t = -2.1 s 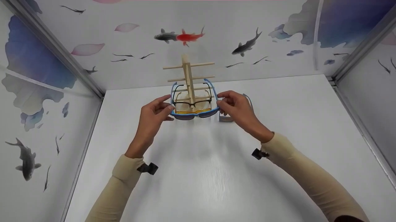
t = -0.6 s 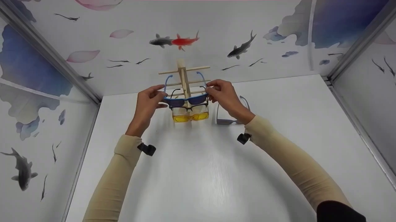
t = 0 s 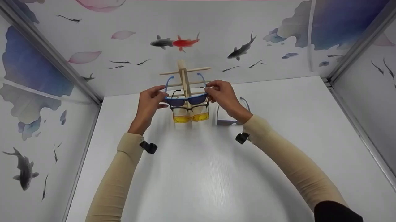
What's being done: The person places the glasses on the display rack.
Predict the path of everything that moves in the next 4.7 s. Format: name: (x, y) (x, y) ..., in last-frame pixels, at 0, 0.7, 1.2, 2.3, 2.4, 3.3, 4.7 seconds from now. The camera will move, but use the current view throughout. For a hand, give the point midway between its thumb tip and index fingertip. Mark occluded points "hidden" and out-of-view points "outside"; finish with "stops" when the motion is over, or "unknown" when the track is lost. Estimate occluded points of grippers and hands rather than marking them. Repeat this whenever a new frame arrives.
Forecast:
left hand: (169, 91) (169, 90) (162, 100) (171, 125) (173, 127) (192, 129) (220, 126)
right hand: (208, 89) (210, 89) (222, 95) (244, 112) (246, 114) (257, 119) (256, 121)

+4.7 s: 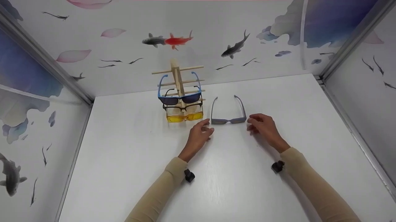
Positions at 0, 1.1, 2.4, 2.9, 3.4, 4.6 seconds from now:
gray-framed sunglasses: (228, 121) (228, 123) (233, 136) (234, 132) (233, 125) (212, 102)
left hand: (215, 124) (216, 123) (216, 127) (216, 122) (213, 114) (188, 93)
right hand: (251, 119) (248, 118) (254, 128) (256, 126) (258, 118) (239, 94)

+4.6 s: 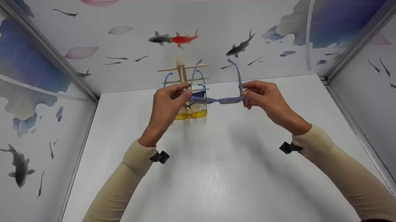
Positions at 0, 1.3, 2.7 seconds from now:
gray-framed sunglasses: (217, 100) (182, 83) (184, 83)
left hand: (193, 91) (161, 76) (165, 79)
right hand: (244, 93) (209, 75) (208, 76)

